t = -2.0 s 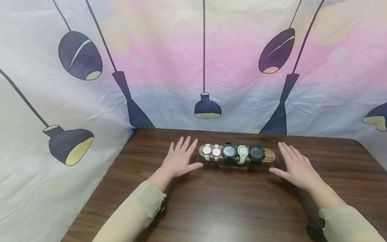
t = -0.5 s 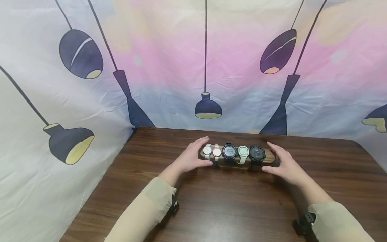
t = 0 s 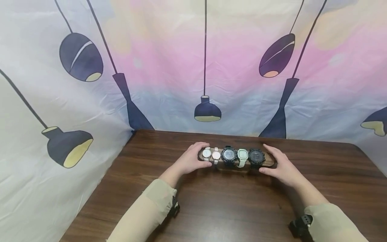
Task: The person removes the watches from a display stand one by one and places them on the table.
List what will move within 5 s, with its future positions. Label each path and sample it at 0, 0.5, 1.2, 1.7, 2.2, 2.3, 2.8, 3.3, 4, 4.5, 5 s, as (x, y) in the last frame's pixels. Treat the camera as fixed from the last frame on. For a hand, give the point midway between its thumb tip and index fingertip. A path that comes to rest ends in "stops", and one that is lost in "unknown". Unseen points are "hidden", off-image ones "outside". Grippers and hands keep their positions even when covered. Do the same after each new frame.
white-faced watch with beige strap: (207, 153) (207, 153) (207, 153) (206, 155) (206, 155) (206, 155) (206, 155) (203, 154) (196, 155) (194, 158) (192, 162)
left hand: (206, 155) (206, 154) (207, 154) (206, 156) (206, 157) (206, 158) (206, 157) (203, 157) (196, 157) (194, 160) (191, 165)

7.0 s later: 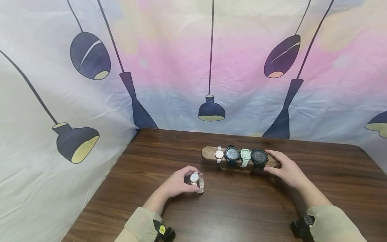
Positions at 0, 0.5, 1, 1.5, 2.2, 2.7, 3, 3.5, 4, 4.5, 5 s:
white-faced watch with beige strap: (196, 180) (197, 186) (199, 191) stops
left hand: (195, 182) (193, 187) (192, 192) (191, 193) (191, 176) (192, 159) (196, 156) (206, 156) (213, 154) (216, 155) (217, 155)

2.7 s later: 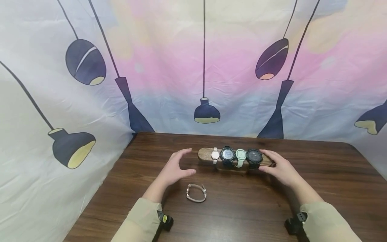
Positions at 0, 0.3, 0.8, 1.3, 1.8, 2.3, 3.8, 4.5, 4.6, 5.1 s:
rose-gold watch with pale pink strap: (215, 155) (215, 155) (215, 155) (215, 155) (215, 155) (215, 156) (206, 154) (203, 155) (202, 155) (199, 154)
left hand: (189, 160) (192, 158) (202, 157) (209, 155) (212, 156) (213, 156) (205, 155) (202, 155) (202, 155) (198, 155)

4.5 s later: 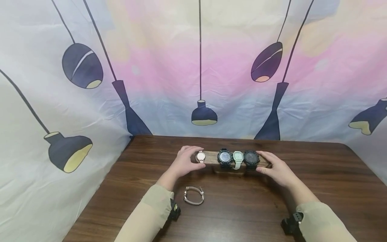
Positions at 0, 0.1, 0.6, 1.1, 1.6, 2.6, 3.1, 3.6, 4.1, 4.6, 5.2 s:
rose-gold watch with pale pink strap: (201, 157) (200, 157) (197, 156) (194, 157) (193, 158) (192, 160) (192, 162) (198, 169) (202, 176) (207, 180) (213, 186)
left hand: (200, 157) (199, 157) (196, 157) (193, 158) (193, 159) (191, 161) (192, 163) (198, 170) (202, 177) (206, 181) (212, 188)

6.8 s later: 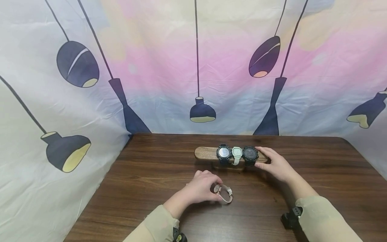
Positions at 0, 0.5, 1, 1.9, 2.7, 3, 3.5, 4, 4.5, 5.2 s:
left hand: (218, 194) (218, 196) (218, 198) (218, 200) (219, 195) (217, 188) (217, 182) (215, 172) (216, 159) (220, 153)

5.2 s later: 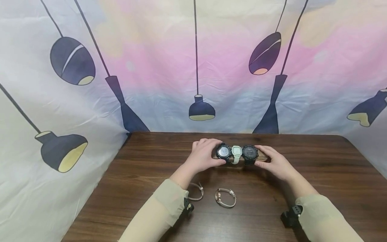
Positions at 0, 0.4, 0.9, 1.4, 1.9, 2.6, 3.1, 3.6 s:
black digital watch with light round face: (224, 152) (223, 152) (223, 152) (222, 152) (221, 152) (218, 152) (216, 152) (213, 151)
left hand: (220, 152) (221, 152) (221, 152) (221, 152) (219, 152) (215, 152) (214, 152) (210, 152)

